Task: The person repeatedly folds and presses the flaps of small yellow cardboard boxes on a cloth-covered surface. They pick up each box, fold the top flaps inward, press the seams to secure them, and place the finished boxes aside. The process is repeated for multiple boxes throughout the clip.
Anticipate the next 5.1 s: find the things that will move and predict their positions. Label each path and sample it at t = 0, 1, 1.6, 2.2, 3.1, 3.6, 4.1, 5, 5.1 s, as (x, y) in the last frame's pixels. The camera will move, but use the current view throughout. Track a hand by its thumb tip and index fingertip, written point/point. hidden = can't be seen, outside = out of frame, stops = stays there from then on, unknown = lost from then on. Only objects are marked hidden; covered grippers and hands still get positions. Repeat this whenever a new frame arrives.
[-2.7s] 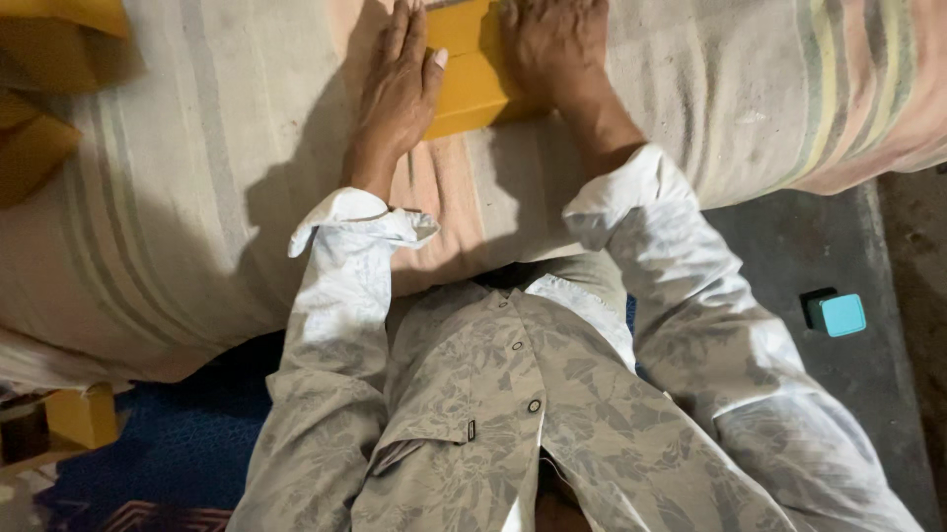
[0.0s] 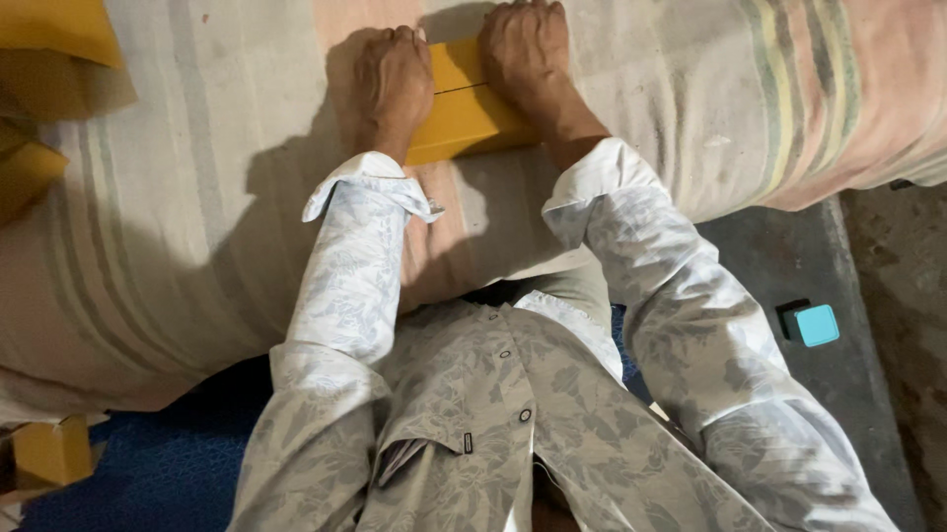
small yellow cardboard box: (462, 96) (469, 92) (468, 86) (468, 83) (471, 79) (469, 80) stops
left hand: (425, 23)/(418, 28) (449, 20)/(438, 34) (458, 75)/(451, 26) (470, 157)/(436, 62) (437, 129)/(452, 56) (466, 117)/(421, 64) (441, 69)/(411, 27) stops

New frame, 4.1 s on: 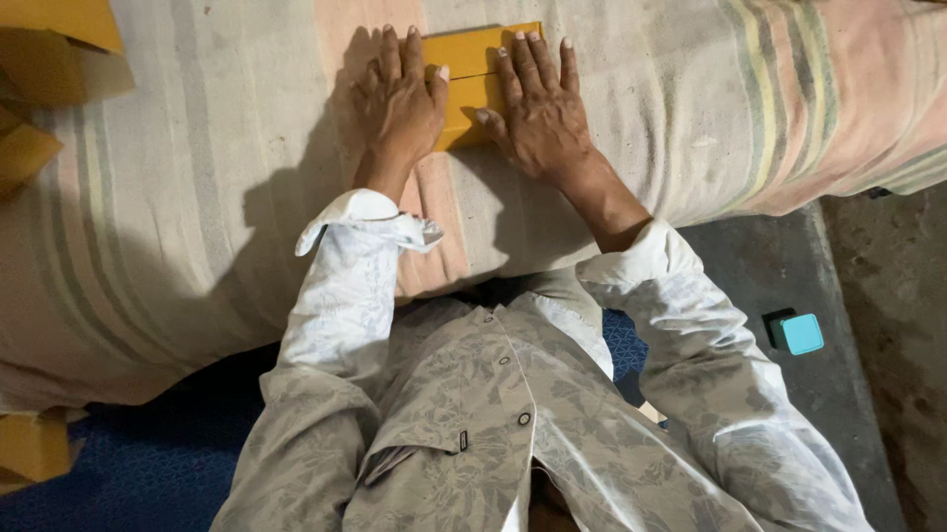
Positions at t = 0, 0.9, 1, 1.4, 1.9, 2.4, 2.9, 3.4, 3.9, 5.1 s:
left hand: (438, 72)/(409, 31) (435, 77)/(412, 34) (435, 77)/(412, 35) (463, 53)/(434, 28) (445, 42)/(420, 42) (440, 67)/(437, 32) (438, 36)/(421, 32) (440, 36)/(426, 33) (438, 44)/(428, 34) (427, 66)/(372, 59)
right hand: (479, 109)/(505, 47) (468, 38)/(492, 7) (481, 36)/(507, 13) (474, 46)/(510, 27) (484, 43)/(506, 30) (449, 51)/(455, 20) (452, 29)/(487, 31) (448, 31)/(478, 36) (446, 38)/(463, 29) (519, 26)/(518, 22)

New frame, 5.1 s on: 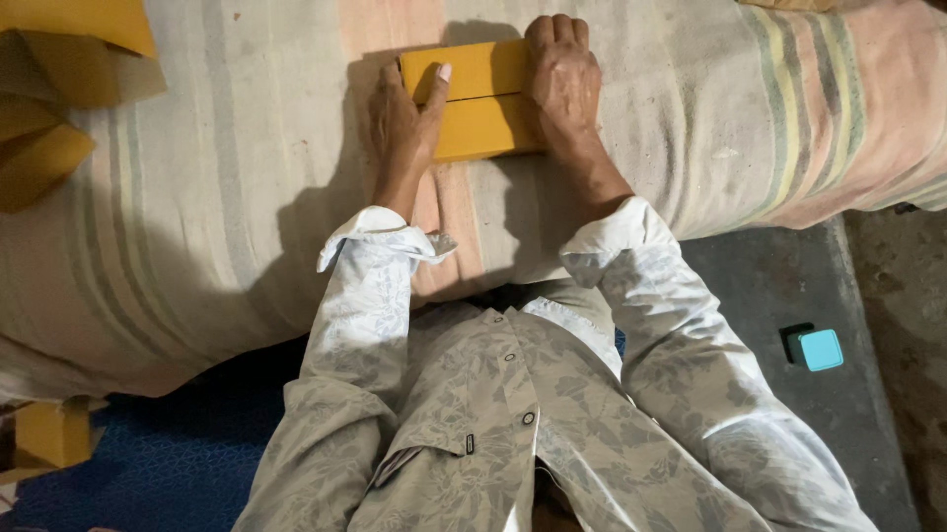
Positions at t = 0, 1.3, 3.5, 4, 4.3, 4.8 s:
small yellow cardboard box: (482, 100) (173, 134) (41, 123) stops
small yellow cardboard box: hidden hidden outside (468, 56) (465, 47) (492, 55)
left hand: (446, 72)/(393, 64) (107, 143)/(104, 141) (420, 82)/(398, 76) (337, 65)/(364, 64) (352, 47)/(358, 25) (447, 53)/(396, 7)
right hand: (539, 34)/(538, 30) (541, 109)/(539, 87) outside (592, 18)/outside outside outside

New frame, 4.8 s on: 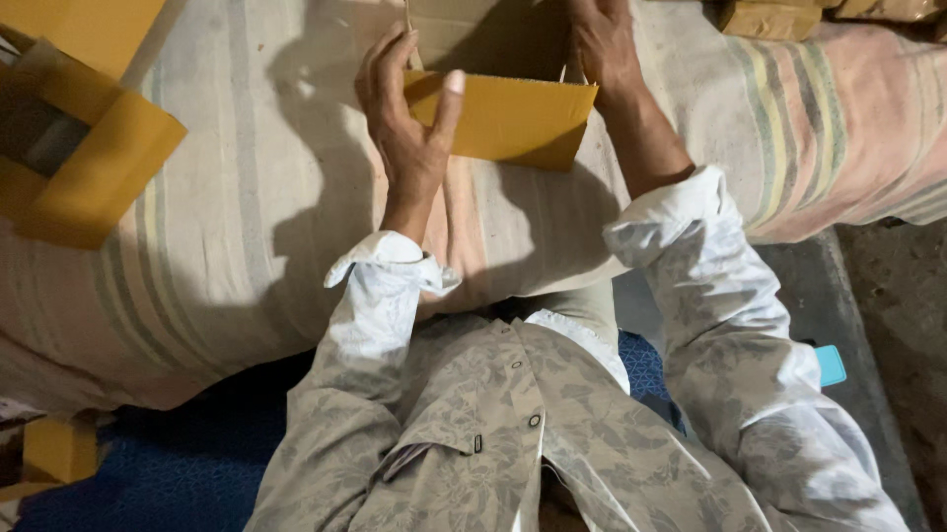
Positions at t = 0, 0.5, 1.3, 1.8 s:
left hand: (454, 79)/(408, 38) (445, 75)/(410, 42) (455, 83)/(448, 45) (434, 97)/(422, 45)
right hand: outside (538, 86)/(564, 50) (555, 52)/(538, 35) (466, 84)/(478, 29)

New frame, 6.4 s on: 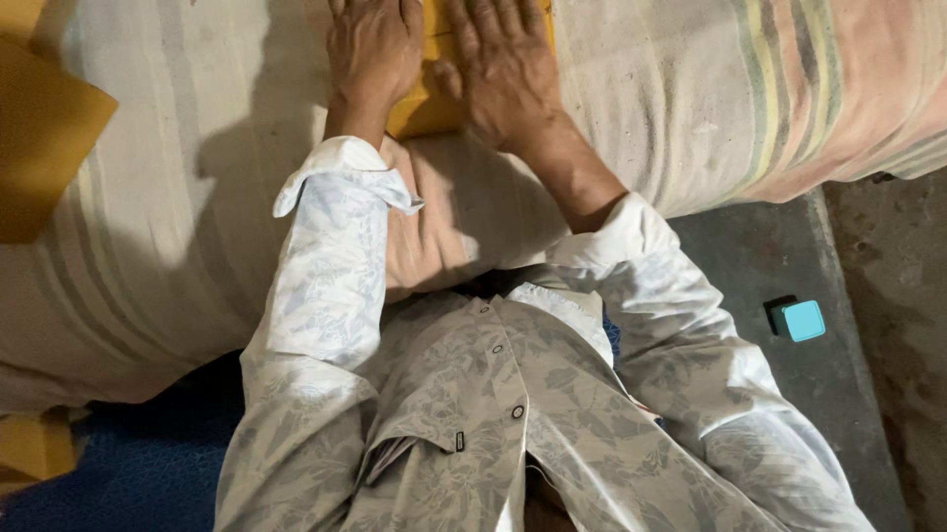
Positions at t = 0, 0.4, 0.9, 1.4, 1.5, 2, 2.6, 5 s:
left hand: (411, 0)/outside (442, 86)/(430, 12) (439, 88)/(430, 4) (442, 75)/(437, 8) (438, 84)/(426, 10) (444, 81)/(438, 14) (434, 74)/(412, 27) outside
right hand: (441, 52)/outside (464, 57)/outside (475, 108)/(474, 1) (467, 88)/(469, 6) (487, 86)/(484, 8) (459, 88)/(472, 7) (471, 61)/(485, 8) unknown

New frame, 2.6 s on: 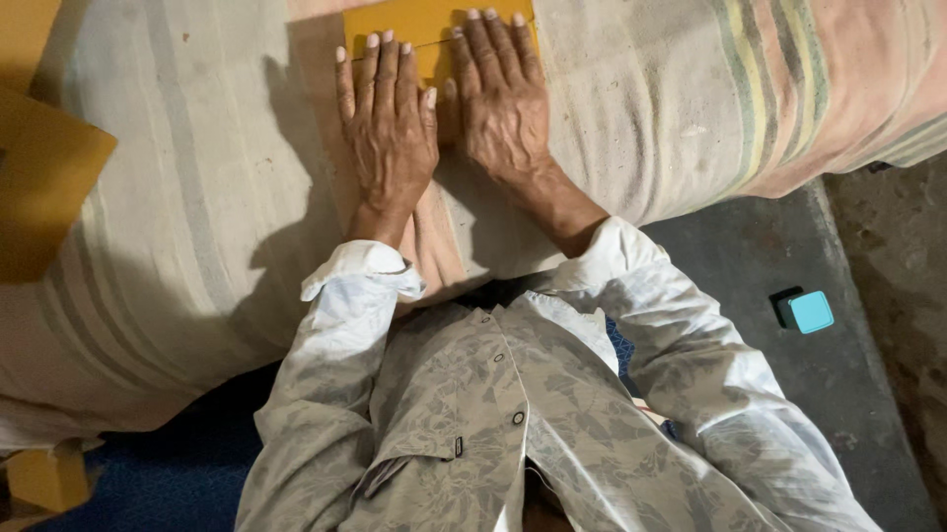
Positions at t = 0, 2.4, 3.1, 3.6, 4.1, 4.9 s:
small yellow cardboard box: (441, 62) (441, 66) (443, 69) (442, 67) (441, 67) (418, 91)
left hand: (424, 90)/(399, 46) (410, 16)/outside (401, 4)/(369, 16) (403, 2)/(365, 3) (401, 12)/(342, 15) (376, 132)/(356, 100)

